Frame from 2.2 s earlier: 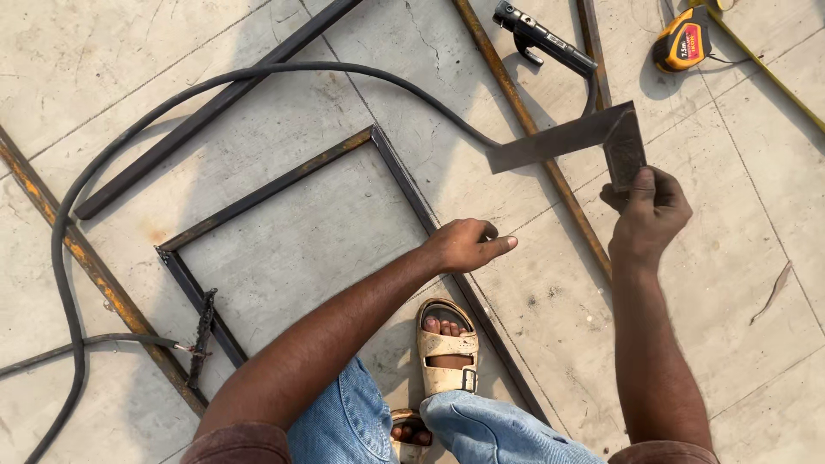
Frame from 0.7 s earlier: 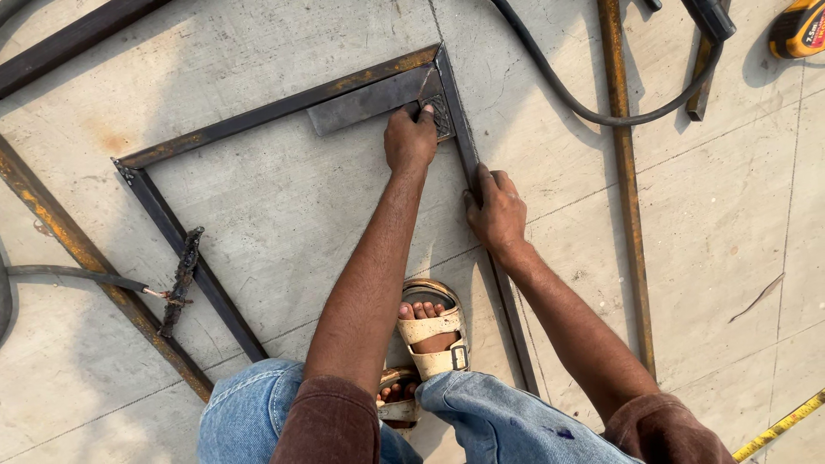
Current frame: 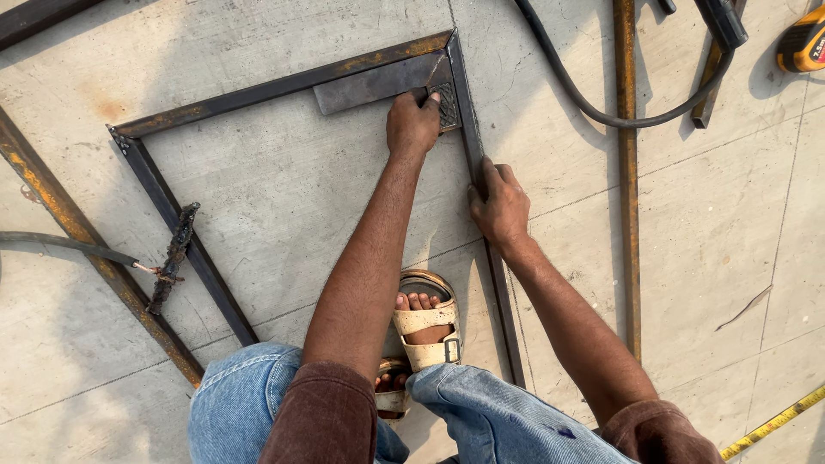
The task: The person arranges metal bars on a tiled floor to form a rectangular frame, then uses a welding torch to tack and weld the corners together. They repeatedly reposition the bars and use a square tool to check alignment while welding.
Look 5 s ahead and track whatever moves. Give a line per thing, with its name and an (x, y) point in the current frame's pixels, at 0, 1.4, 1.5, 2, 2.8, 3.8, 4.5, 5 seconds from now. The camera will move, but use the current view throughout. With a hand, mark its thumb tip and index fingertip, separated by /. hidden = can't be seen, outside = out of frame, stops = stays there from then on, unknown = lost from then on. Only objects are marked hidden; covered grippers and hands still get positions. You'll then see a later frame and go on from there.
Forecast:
metal try square: (402, 80) (401, 80) (400, 80) (401, 77) (400, 78) (401, 78) (428, 104) (581, 201)
left hand: (436, 97)/(432, 101) (433, 98)/(430, 104) (432, 98)/(431, 105) (435, 98)/(431, 106) (434, 97)/(431, 104) (435, 97)/(433, 106) (463, 125)/(457, 136) (420, 160)/(426, 146)
right hand: (473, 189)/(487, 159) (494, 299)/(506, 270) (495, 299)/(506, 269) (494, 298)/(508, 270) (498, 298)/(509, 270) (498, 298)/(511, 269) (503, 284)/(521, 257) (606, 202)/(592, 206)

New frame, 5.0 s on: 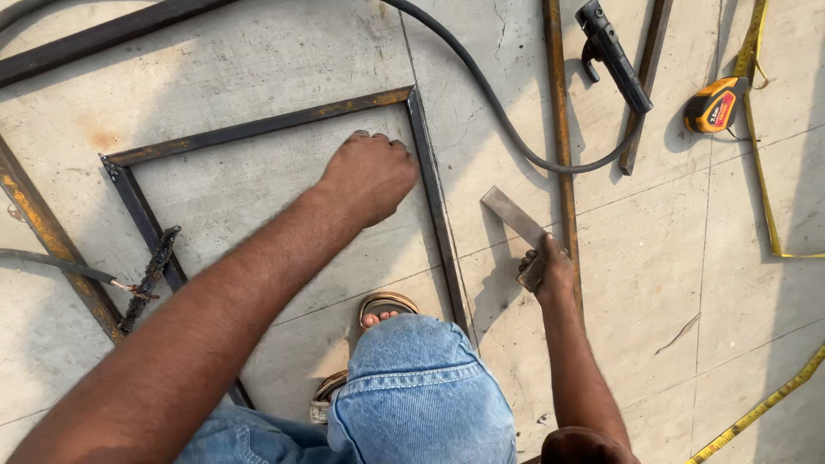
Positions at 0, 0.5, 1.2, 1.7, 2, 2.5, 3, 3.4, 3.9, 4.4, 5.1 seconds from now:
black welding electrode holder with cable: (611, 54) (611, 54) (652, 31) (448, 209) (406, 185) (408, 199) (411, 199) (417, 201) (654, 125) (669, 109) (669, 109)
L-shaped welded steel frame piece: (259, 126) (258, 121) (257, 121) (252, 123) (253, 125) (254, 123) (258, 129) (258, 131) (278, 120) (256, 120) (257, 124)
left hand: (380, 190)/(386, 178) (317, 143)/(290, 98) (302, 121)/(293, 102) (298, 119)/(285, 103) (298, 122)/(283, 102) (299, 119)/(291, 102) (302, 127)/(296, 109) (306, 127)/(298, 107) (229, 294)/(192, 302) (222, 333)/(192, 336) (345, 125)/(330, 79)
right hand: (547, 231)/(537, 235) (563, 170)/(593, 167) (662, 82)/(672, 65) (458, 232)/(478, 218) (412, 211)/(430, 190) (422, 222)/(435, 205) (420, 220)/(436, 207) (425, 224)/(441, 210) (636, 129)/(657, 120) (474, 192)/(497, 172) (434, 228)/(447, 192)

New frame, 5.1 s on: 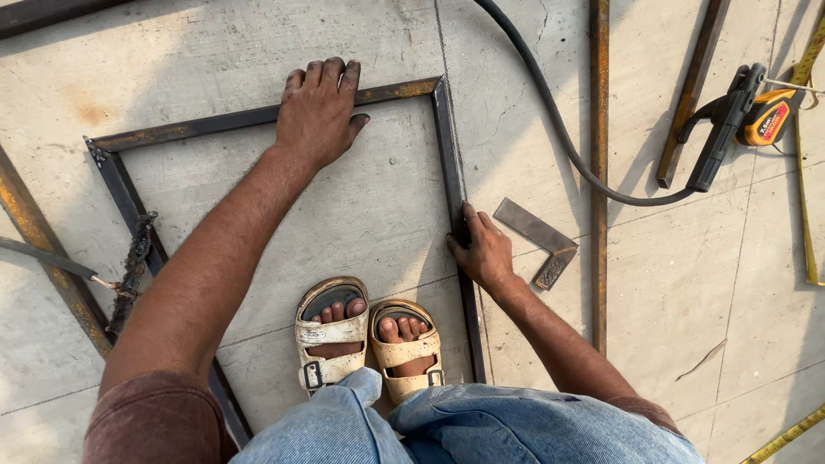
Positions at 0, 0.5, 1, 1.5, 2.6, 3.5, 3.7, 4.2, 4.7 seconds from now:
black welding electrode holder with cable: (724, 126) (724, 126) (724, 126) (724, 126) (724, 126) (724, 126) (724, 126) (733, 112) (774, 136)
left hand: (362, 123)/(348, 70) (368, 110)/(355, 86) (367, 110)/(355, 87) (369, 115)/(359, 91) stops
right hand: (450, 240)/(467, 202) (448, 243)/(464, 205) (451, 244)/(465, 207) (453, 241)/(466, 207) (451, 242)/(466, 208) (450, 241)/(467, 208) (461, 230)/(488, 199) (699, 139)/(724, 136) (728, 171)/(766, 147)

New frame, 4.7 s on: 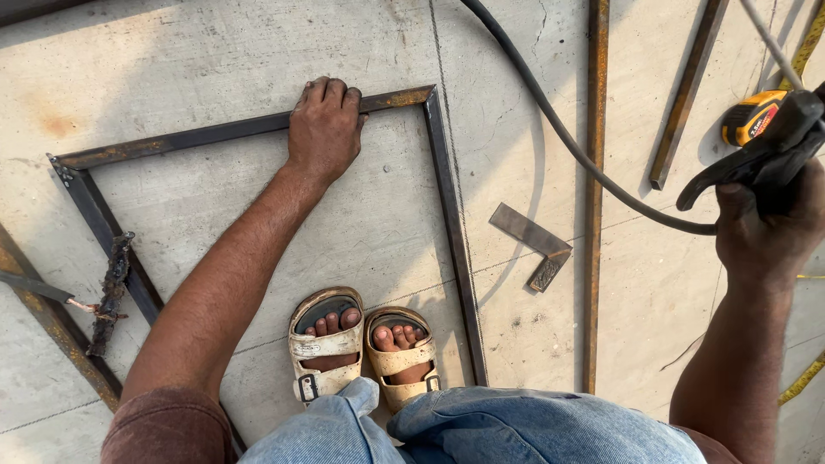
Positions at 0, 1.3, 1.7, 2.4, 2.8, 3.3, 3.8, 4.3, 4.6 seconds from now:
black welding electrode holder with cable: (777, 155) (677, 149) (677, 149) (677, 149) (677, 149) (677, 149) (675, 145) (777, 168) (621, 259)
right hand: (728, 187)/(766, 162) (451, 343)/(488, 351) (460, 344)/(481, 352) (461, 345)/(481, 350) (459, 347)/(480, 350) (455, 350)/(479, 351) (686, 155)/(728, 153) (724, 183)/(749, 174) (594, 270)/(631, 240)

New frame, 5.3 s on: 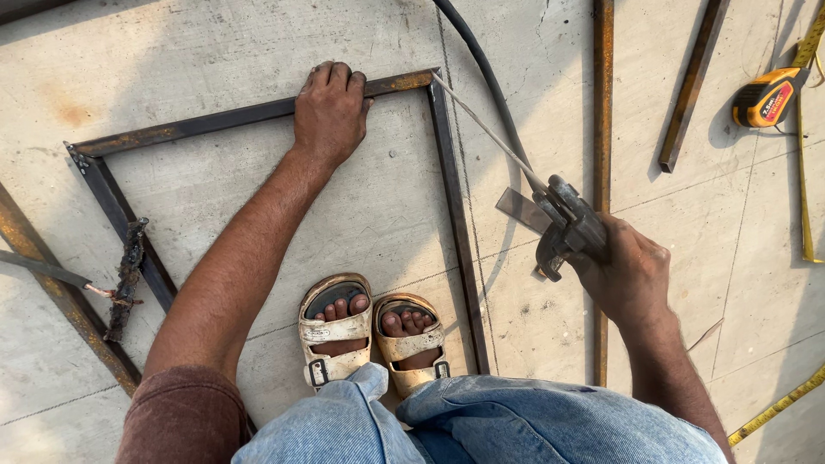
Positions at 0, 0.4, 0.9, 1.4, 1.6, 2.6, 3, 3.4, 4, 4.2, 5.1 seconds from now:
black welding electrode holder with cable: (571, 226) (568, 222) (565, 222) (585, 222) (561, 227) (558, 230) (556, 230) (522, 250) (502, 257) (527, 239) (532, 239)
right hand: (566, 246)/(593, 221) (565, 243)/(592, 221) (565, 242)/(591, 221) (580, 240)/(606, 221) (561, 250)/(588, 228) (556, 247)/(582, 227) (555, 248)/(579, 228) (532, 270)/(559, 239) (512, 287)/(538, 256) (531, 271)/(541, 253) (541, 254)/(551, 250)

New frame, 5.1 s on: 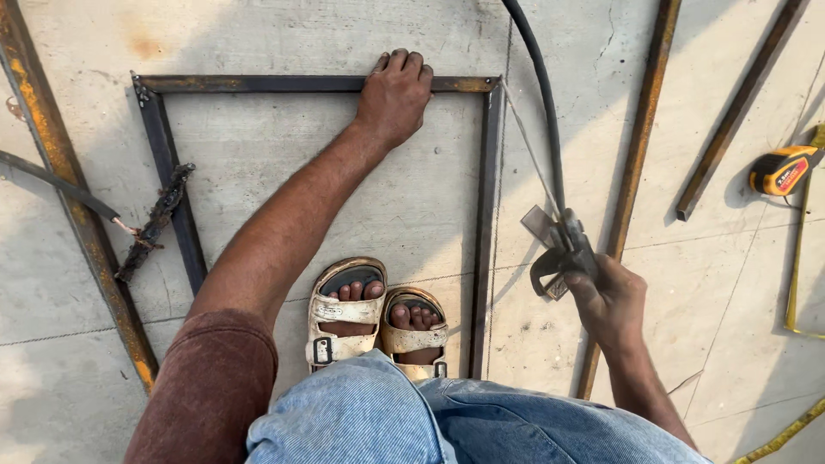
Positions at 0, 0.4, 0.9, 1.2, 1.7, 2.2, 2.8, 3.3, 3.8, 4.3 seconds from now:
black welding electrode holder with cable: (572, 251) (559, 258) (551, 262) (544, 264) (563, 253) (540, 263) (605, 243) (558, 262) stops
right hand: (568, 271)/(575, 269) (544, 286)/(573, 264) (546, 289)/(572, 265) (541, 292)/(569, 269) (555, 284)/(572, 266) (543, 284)/(570, 268) (602, 269)/(590, 270) (553, 289)/(581, 263) stops

